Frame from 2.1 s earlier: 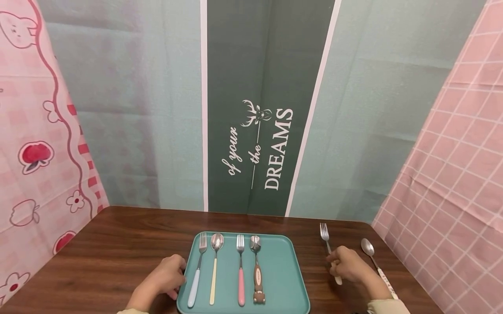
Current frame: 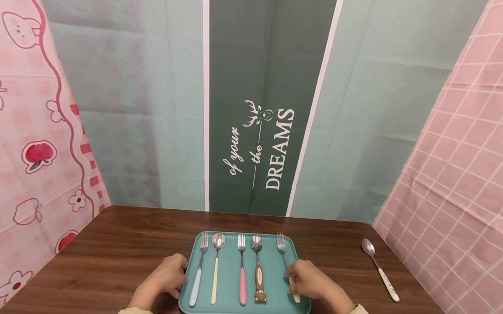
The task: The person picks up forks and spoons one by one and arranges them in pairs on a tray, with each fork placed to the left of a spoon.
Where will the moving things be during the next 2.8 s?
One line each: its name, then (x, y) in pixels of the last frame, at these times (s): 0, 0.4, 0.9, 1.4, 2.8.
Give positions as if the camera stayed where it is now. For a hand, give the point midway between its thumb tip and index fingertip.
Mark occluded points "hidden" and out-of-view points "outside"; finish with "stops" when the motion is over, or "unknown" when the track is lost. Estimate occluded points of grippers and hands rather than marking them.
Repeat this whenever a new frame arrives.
right hand: (293, 289) (287, 294) (285, 295) (283, 292) (291, 289)

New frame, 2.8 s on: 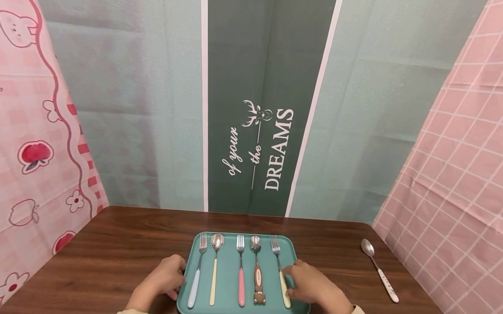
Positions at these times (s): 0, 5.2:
spoon with white patterned handle: (379, 269) (345, 266)
right hand: (291, 290) (352, 286)

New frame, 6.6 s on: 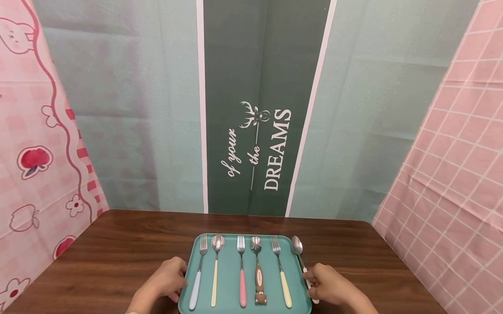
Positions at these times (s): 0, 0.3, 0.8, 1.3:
spoon with white patterned handle: (305, 269) (300, 269) (294, 271) hidden
right hand: (313, 291) (308, 291) (301, 298) unknown

